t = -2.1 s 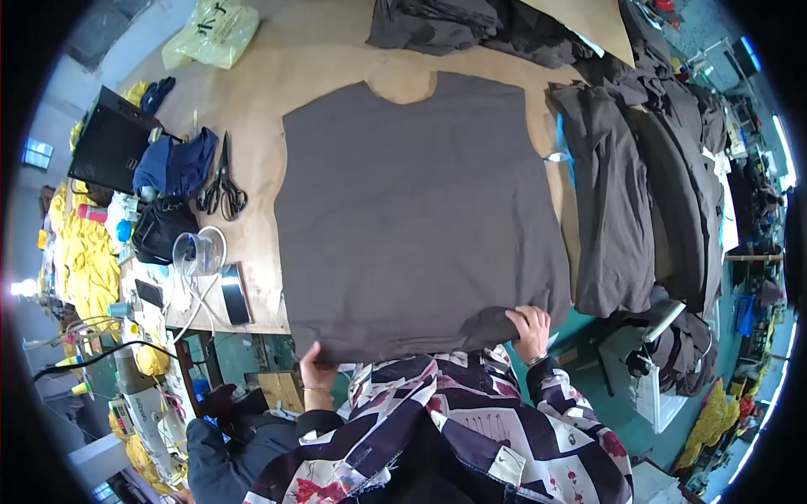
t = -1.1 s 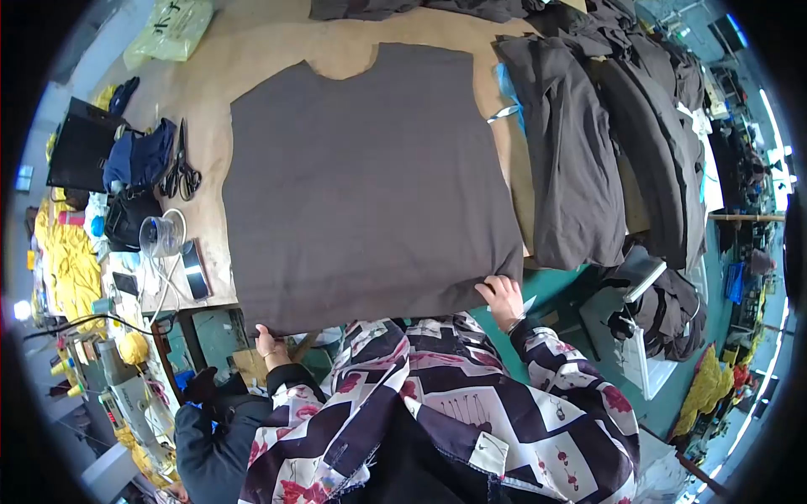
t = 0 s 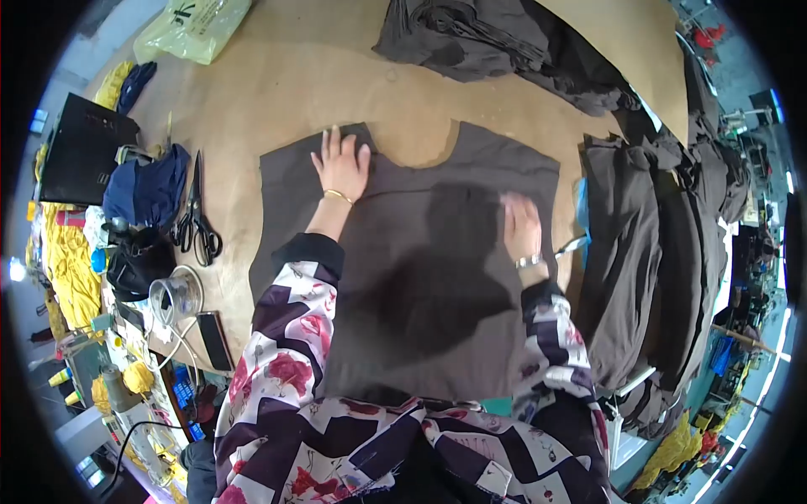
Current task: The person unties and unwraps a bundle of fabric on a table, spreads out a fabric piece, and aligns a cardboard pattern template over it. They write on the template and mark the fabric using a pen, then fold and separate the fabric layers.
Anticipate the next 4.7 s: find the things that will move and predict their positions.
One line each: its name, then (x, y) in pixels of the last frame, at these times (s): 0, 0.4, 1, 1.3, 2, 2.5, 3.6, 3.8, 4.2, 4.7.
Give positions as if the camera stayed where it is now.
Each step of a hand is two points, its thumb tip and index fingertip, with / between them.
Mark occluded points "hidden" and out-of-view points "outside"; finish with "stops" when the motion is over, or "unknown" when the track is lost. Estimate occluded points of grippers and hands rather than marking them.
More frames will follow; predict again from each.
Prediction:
dark grey stack of cut fabric panels: (406, 271) (412, 275) (413, 273) (417, 260) (403, 250) stops
brown cardboard pattern template: (628, 44) (628, 44) (628, 44) (628, 44) (628, 44) (628, 44) (628, 44) (628, 44) outside (446, 173)
left hand: (365, 149)/(351, 134) (353, 142)/(340, 129) (359, 125)/(346, 109) (376, 177)/(354, 144) (287, 188)/(253, 177) (319, 258)/(291, 232) (294, 275)/(268, 257) (296, 276)/(269, 257) (296, 277)/(269, 257) (257, 281)/(252, 264)
right hand: (510, 207)/(506, 200) (468, 138)/(482, 126) (469, 123)/(483, 114) (440, 170)/(455, 129) (430, 183)/(458, 144) (390, 284)/(399, 240) (622, 91)/(612, 87) (610, 30)/(590, 29) (621, 9)/(612, 5) (503, 366)/(487, 366)

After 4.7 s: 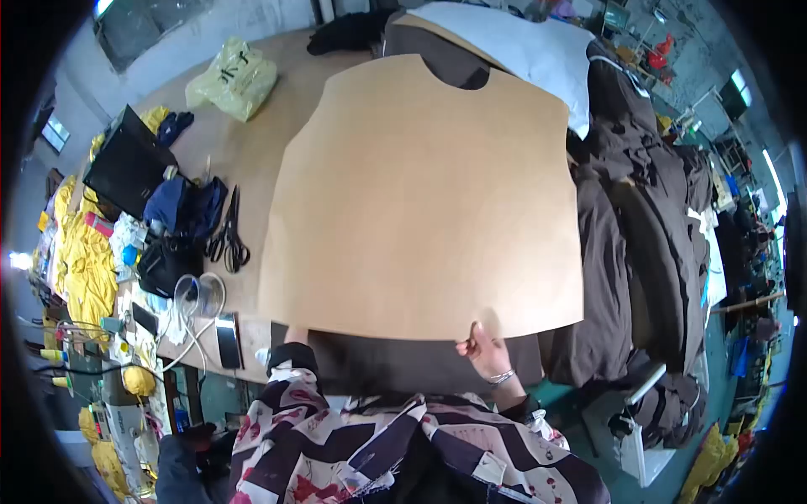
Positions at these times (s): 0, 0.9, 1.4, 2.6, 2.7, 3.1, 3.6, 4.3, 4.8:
brown cardboard pattern template: (426, 208) (402, 308) (399, 308) (388, 302) (388, 302) (390, 300) (413, 294) (425, 286) (421, 285)
left hand: (282, 288)/(277, 281) (282, 336)/(274, 326) (286, 343)/(283, 334) (279, 318)/(274, 313) (280, 318)/(275, 315) (278, 311)/(274, 312) (282, 284)/(267, 275) (261, 288)/(251, 272) (258, 293)/(251, 287)
right hand: (481, 325)/(468, 329) (436, 412)/(432, 409) (438, 419)/(431, 418) (424, 409)/(420, 409) (425, 408)/(422, 408) (424, 406)/(420, 407) (531, 307)/(535, 307) (531, 285)/(537, 272) (532, 284)/(540, 274)

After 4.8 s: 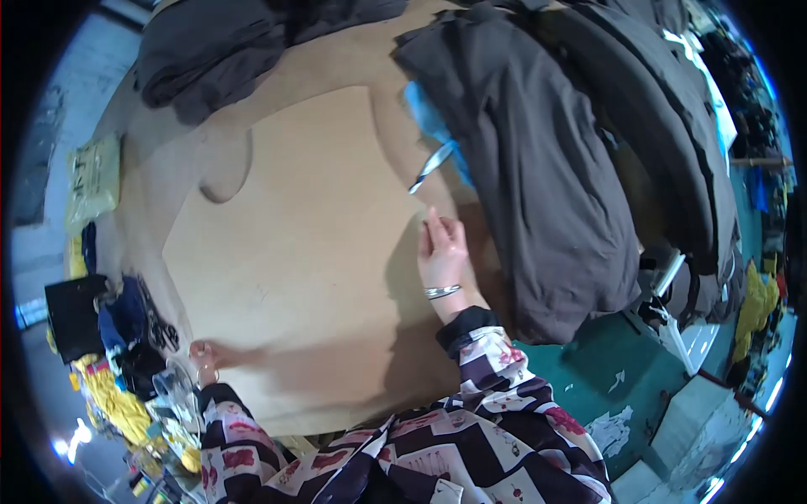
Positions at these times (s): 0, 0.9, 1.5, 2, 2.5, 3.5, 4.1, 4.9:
brown cardboard pattern template: (315, 271) (282, 293) (281, 306) stops
blue pen: hidden hidden (167, 382) (163, 379) (162, 373) (263, 332) (264, 296) (285, 320)
left hand: (207, 345)/(200, 344) (213, 341)/(196, 334) (213, 342)/(198, 334) (159, 385)/(158, 385) (157, 375)/(156, 373) (238, 331)/(244, 333) (272, 357)/(251, 332) (277, 356)/(264, 336)
right hand: (428, 226)/(432, 208) (366, 238)/(388, 202) (273, 352)/(242, 310) (273, 356)/(243, 312) unknown

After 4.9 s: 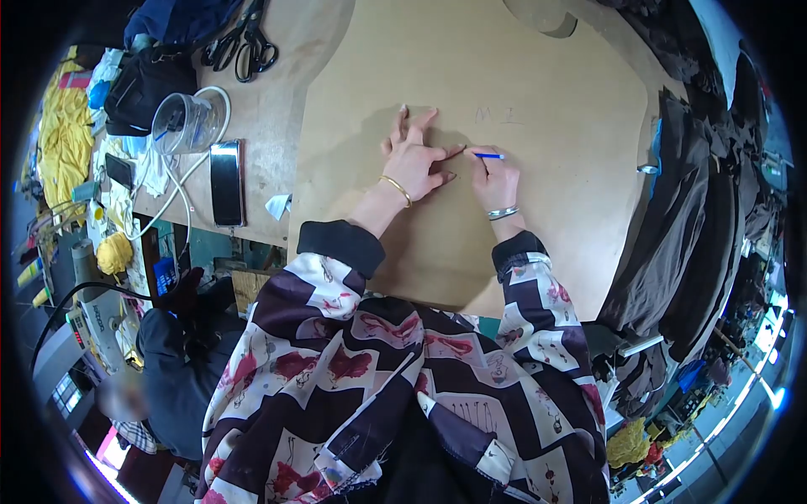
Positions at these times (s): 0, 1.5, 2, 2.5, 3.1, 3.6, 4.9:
brown cardboard pattern template: (469, 145) (469, 145) (469, 145) (469, 145) (469, 145) (469, 145) (507, 159)
blue pen: (487, 155) (459, 146) (461, 167) (452, 141) (452, 144) (427, 162) (656, 245)
left hand: (447, 180)/(458, 151) (441, 188)/(433, 120) (429, 190)/(433, 122) (409, 181)/(409, 119) (407, 181)/(409, 118) (409, 179)/(413, 117) (330, 169)/(295, 145)
right hand: (472, 152)/(473, 153) (444, 147)/(443, 144) (441, 168)/(440, 168) (430, 144)/(429, 144) (429, 148)/(428, 146) (416, 166)/(413, 167) (640, 245)/(650, 250)

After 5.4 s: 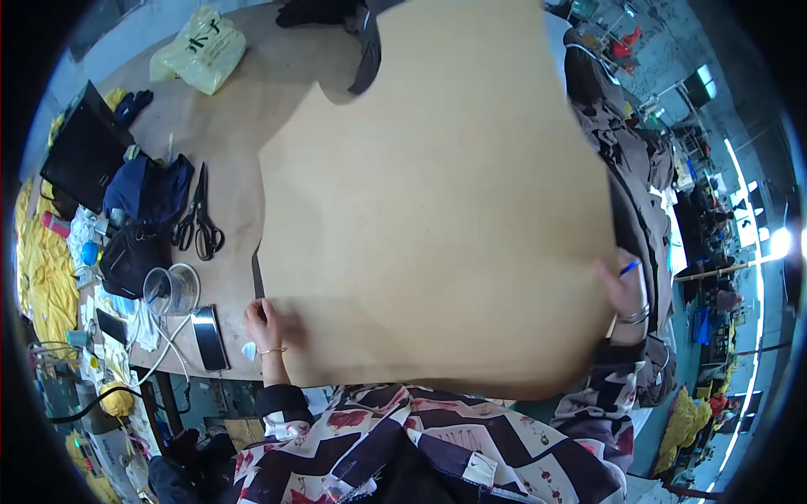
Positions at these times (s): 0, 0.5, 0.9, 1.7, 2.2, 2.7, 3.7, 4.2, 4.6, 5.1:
dark grey stack of cut fabric panels: hidden (386, 257) (386, 257) (392, 261) (389, 255) (393, 249) (383, 251) (383, 243) (379, 242) (383, 253)
brown cardboard pattern template: (435, 214) (476, 45) (510, 34) (542, 66) stops
blue pen: (628, 268) hidden hidden (512, 229) (501, 210) (503, 171) (481, 315) (480, 204) (443, 165) (394, 221)
left hand: (269, 301)/(259, 302) (241, 287)/(235, 282) (280, 395)/(271, 394) (269, 247)/(248, 248) (272, 238)/(258, 239) (276, 192)/(260, 196) (302, 335)/(300, 332) (277, 229)/(280, 229) (278, 170)/(276, 160) (320, 209)/(318, 207)
right hand: (598, 260)/(593, 258) (586, 85)/(580, 85) (532, 148)/(532, 149) (497, 228)/(515, 227) (494, 208)/(507, 215) (492, 170)/(509, 175) (475, 318)/(480, 315) (479, 207)/(479, 204) (440, 165)/(436, 159) (382, 221)/(381, 228)

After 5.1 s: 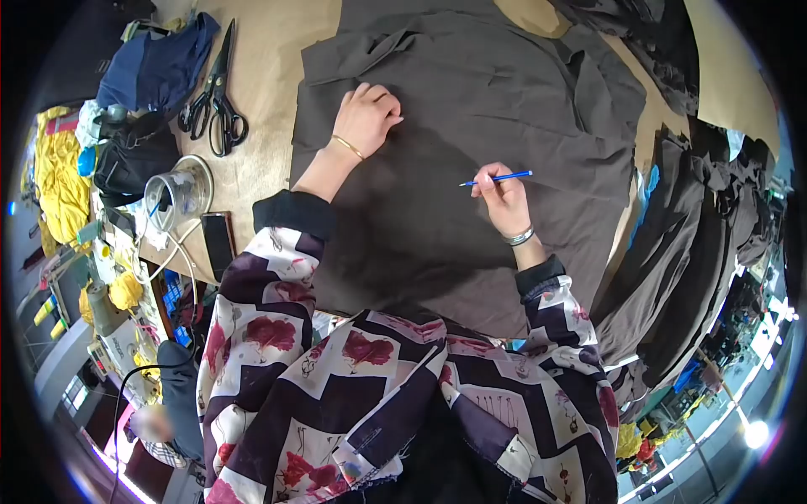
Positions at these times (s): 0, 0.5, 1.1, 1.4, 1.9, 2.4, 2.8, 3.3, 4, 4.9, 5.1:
dark grey stack of cut fabric panels: (460, 170) (459, 171) (447, 182) stops
blue pen: (499, 179) (489, 160) (490, 163) (481, 181) (465, 161) (443, 153) (456, 174) (442, 148) (434, 170) (463, 160) (456, 160)
left hand: (396, 114)/(393, 112) (387, 89)/(390, 74) (323, 212)/(323, 199) (307, 229)/(305, 217) stops
right hand: (483, 172)/(476, 179) (469, 154)/(465, 157) (463, 160)/(460, 162) (461, 174)/(457, 179) (444, 157)/(442, 163) (431, 151)/(430, 154) (432, 171)/(431, 176) (418, 147)/(416, 152) (410, 168)/(409, 173) (443, 155)/(439, 155) (440, 155)/(436, 154)

